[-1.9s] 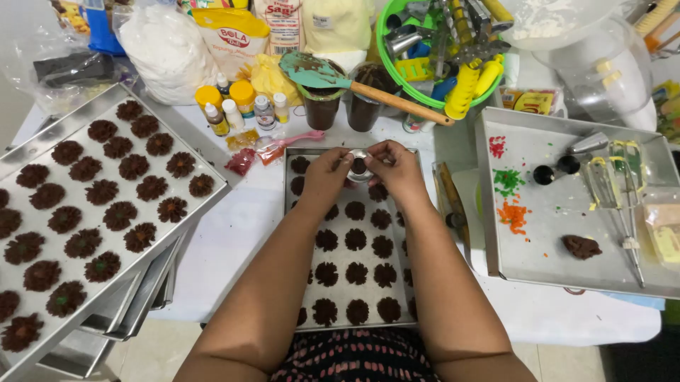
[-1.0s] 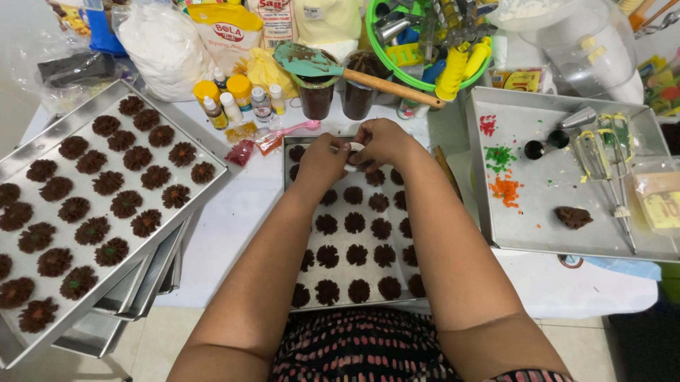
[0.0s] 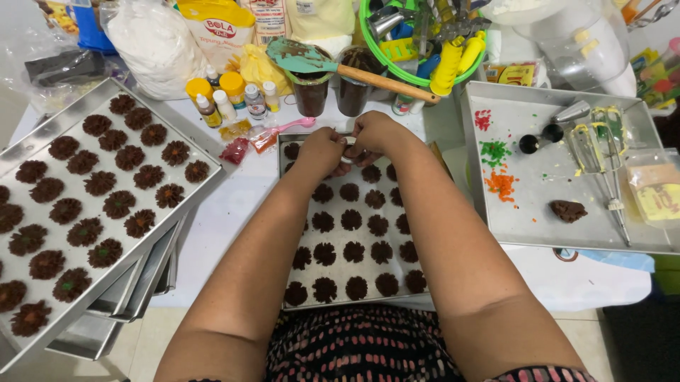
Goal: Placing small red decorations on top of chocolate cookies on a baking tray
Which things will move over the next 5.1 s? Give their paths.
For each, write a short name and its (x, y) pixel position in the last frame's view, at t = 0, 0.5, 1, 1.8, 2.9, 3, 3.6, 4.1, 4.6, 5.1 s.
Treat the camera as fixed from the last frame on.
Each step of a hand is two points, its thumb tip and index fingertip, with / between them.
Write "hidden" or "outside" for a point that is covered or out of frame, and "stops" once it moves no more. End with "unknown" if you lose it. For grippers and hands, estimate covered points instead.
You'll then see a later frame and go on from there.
left hand: (353, 148)/(348, 150) (354, 149)/(350, 152) (350, 148)/(351, 150) (356, 154)/(353, 156) (347, 152)/(350, 151) (345, 150)/(349, 150) (345, 154)/(351, 149) (351, 154)/(354, 152) (329, 131)/(332, 134) (311, 139)/(317, 137)

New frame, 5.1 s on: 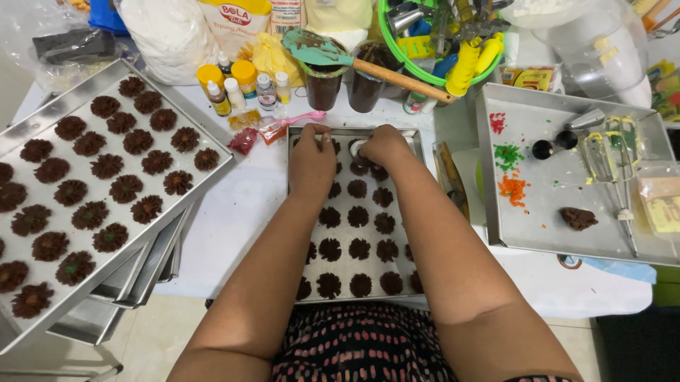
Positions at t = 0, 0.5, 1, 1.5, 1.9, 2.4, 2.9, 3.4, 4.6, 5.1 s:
metal cookie nozzle mold: (360, 152) (375, 126) (359, 136) (335, 144) (347, 140) (538, 138) (600, 200) (576, 191) stops
left hand: (322, 135)/(328, 133) (333, 124)/(337, 128) (352, 102)/(357, 89) (320, 120)/(342, 120) (318, 112)/(350, 116) (341, 133)/(347, 124) (291, 128)/(289, 121) (279, 113)/(278, 106) (277, 120)/(277, 113) (278, 118)/(278, 112)
right hand: (367, 153)/(372, 149) (383, 122)/(380, 120) (352, 126)/(359, 107) (361, 122)/(357, 116) (341, 158)/(336, 115) (502, 162)/(545, 115) (579, 213)/(612, 180) (578, 161)/(580, 165) (497, 137)/(494, 120) (504, 139)/(499, 134)

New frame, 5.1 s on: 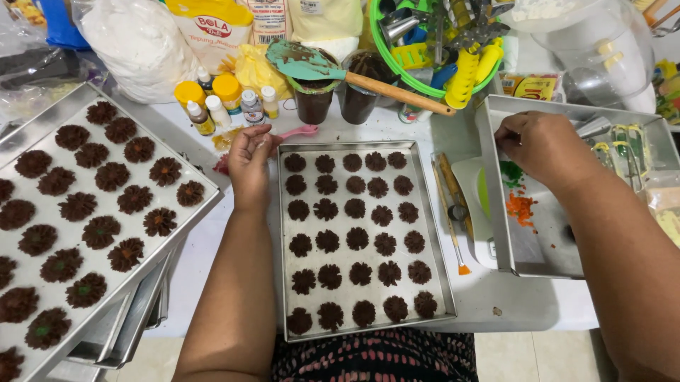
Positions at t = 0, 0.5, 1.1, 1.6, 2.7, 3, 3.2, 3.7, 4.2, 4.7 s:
baking tray of plain chocolate cookies: (358, 233) (358, 233) (358, 233) (358, 233) (353, 247) (336, 254) stops
bunch of red sprinkles: (501, 140) (524, 125) (405, 151) (318, 170) (321, 162) (312, 168) (309, 171) (328, 173) (337, 172) (336, 170)
left hand: (267, 136)/(267, 130) (277, 128)/(280, 116) (348, 140)/(387, 126) (307, 124)/(349, 113) (306, 119)/(341, 108) (292, 126)/(330, 113) (291, 128)/(333, 121) (318, 130)/(359, 129) (328, 129)/(368, 129) (325, 124)/(367, 121)
right hand: (506, 148)/(500, 143) (526, 127)/(527, 123) (361, 182)/(354, 171) (366, 149)/(356, 145) (417, 167)/(414, 150) (399, 173)/(394, 154) (405, 178)/(399, 159) (349, 159)/(347, 153) (351, 163)/(349, 160) (350, 175)/(352, 169)

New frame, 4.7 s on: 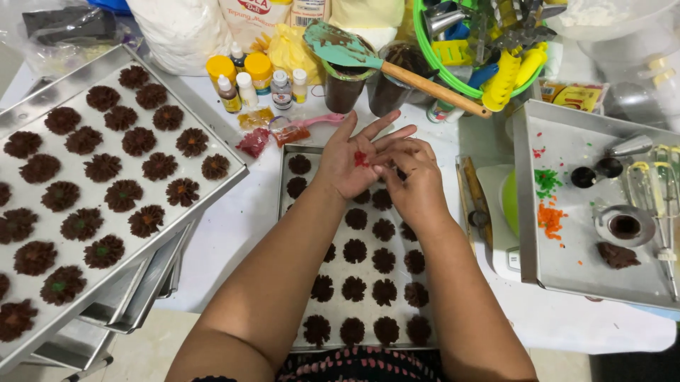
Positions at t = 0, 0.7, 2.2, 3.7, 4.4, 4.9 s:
bunch of red sprinkles: (361, 159) (365, 164) (347, 154) stops
left hand: (355, 111)/(398, 113) (358, 117)/(399, 121) (330, 107)/(371, 100) stops
right hand: (375, 166)/(378, 160) (377, 160)/(378, 156) (416, 173)/(415, 169) (421, 172)/(410, 174) (428, 169)/(417, 172) (437, 164)/(426, 162)

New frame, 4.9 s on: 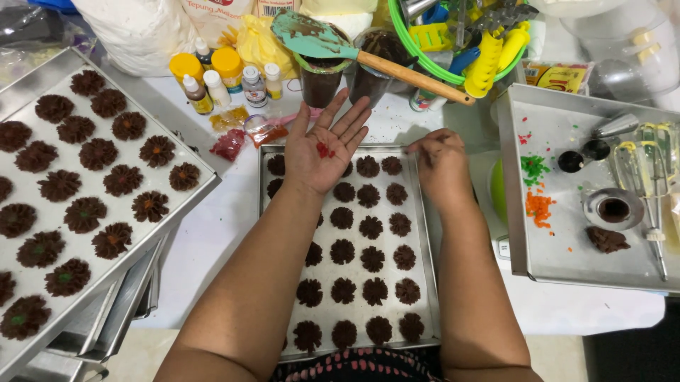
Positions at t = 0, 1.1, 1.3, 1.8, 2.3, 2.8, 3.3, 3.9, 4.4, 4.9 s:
bunch of red sprinkles: (323, 150) (340, 173) (330, 180) (323, 175) (325, 175) (326, 173) (326, 174) (325, 171) (304, 165) (302, 164)
left hand: (304, 102)/(345, 92) (328, 113)/(386, 113) (312, 122)/(373, 118) (301, 118)/(357, 112) (307, 122)/(362, 117) (311, 121)/(359, 118) (310, 121)/(357, 116) (302, 121)/(351, 114) (264, 122)/(308, 100) (262, 118)/(305, 97)
right hand: (420, 154)/(409, 152) (346, 169)/(342, 158) (336, 176)/(334, 168) (337, 169)/(338, 162) (334, 177)/(338, 165) (337, 168)/(341, 159) (334, 170)/(338, 162) (338, 175)/(343, 167) (378, 144)/(382, 142) (366, 161)/(368, 155)

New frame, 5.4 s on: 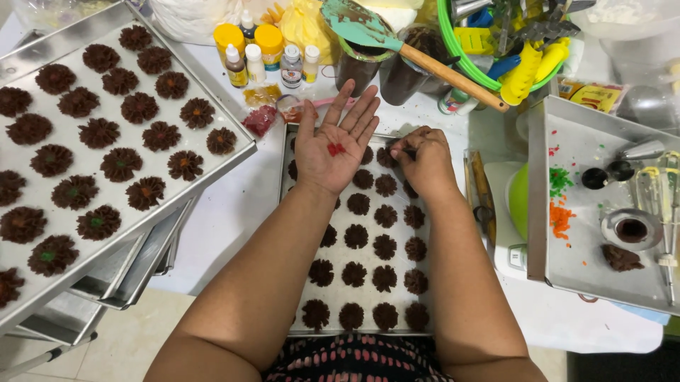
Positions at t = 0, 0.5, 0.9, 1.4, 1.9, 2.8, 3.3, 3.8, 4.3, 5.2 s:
bunch of red sprinkles: (336, 150) (336, 150) (336, 149) (335, 149) (353, 158) (353, 156) (347, 153) (334, 149) stops
left hand: (304, 99)/(351, 83) (305, 98)/(351, 83) (304, 98)/(351, 83) (304, 98)/(351, 82) (336, 105)/(385, 101) (328, 103)/(379, 94) (318, 104)/(371, 90) (301, 100)/(349, 82) stops
right hand: (393, 153)/(395, 149) (392, 157)/(393, 155) (392, 156)/(394, 156) (395, 152)/(398, 151) (374, 150)/(380, 142) (365, 161)/(371, 158) (386, 146)/(390, 141) (396, 159)/(396, 156) (394, 157)/(394, 156) (403, 157)/(393, 161)

